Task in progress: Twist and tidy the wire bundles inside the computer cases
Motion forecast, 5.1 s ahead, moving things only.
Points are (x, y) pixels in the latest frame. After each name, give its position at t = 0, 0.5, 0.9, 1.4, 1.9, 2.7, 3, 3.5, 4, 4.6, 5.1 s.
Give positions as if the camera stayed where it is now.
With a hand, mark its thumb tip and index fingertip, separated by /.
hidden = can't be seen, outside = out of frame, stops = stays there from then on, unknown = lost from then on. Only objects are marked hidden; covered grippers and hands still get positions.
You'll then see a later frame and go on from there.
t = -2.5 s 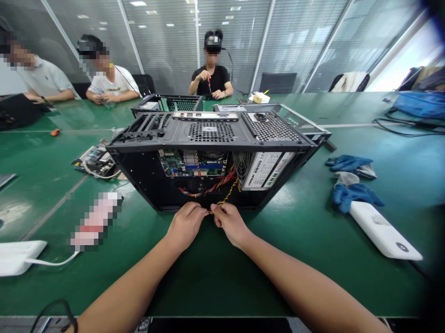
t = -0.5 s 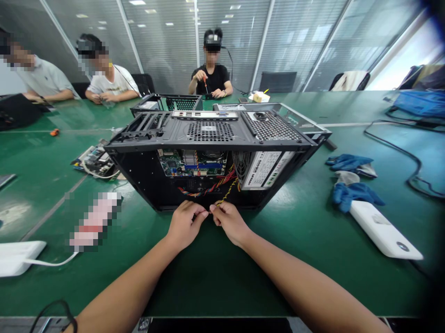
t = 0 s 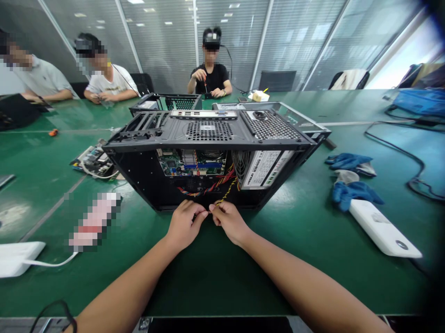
yellow and black twisted wire bundle: (221, 201) (221, 201) (223, 197) (222, 197) (222, 197) (222, 196) (222, 196) (222, 196) (222, 195) (224, 192) (225, 192)
right hand: (209, 205)/(213, 215) (208, 205)/(213, 215) (217, 196)/(216, 206) (216, 198)/(222, 210) (214, 198)/(221, 211) (212, 199)/(220, 210) (212, 200)/(220, 210) (212, 199)/(219, 210) (212, 200)/(219, 209) (215, 196)/(223, 207) (215, 197)/(223, 207)

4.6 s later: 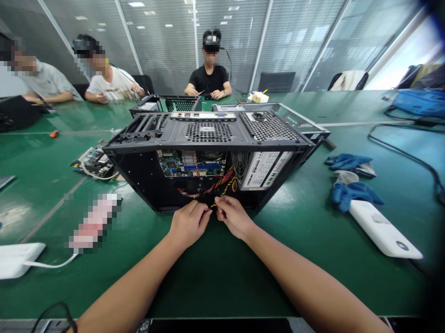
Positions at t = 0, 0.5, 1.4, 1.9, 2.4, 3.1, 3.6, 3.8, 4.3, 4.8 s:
left hand: (209, 211)/(206, 210) (209, 209)/(208, 210) (211, 207)/(210, 209) (212, 207)/(211, 208) (213, 205)/(212, 210) (215, 206)/(212, 212) (215, 204)/(211, 209) (211, 205)/(211, 207) stops

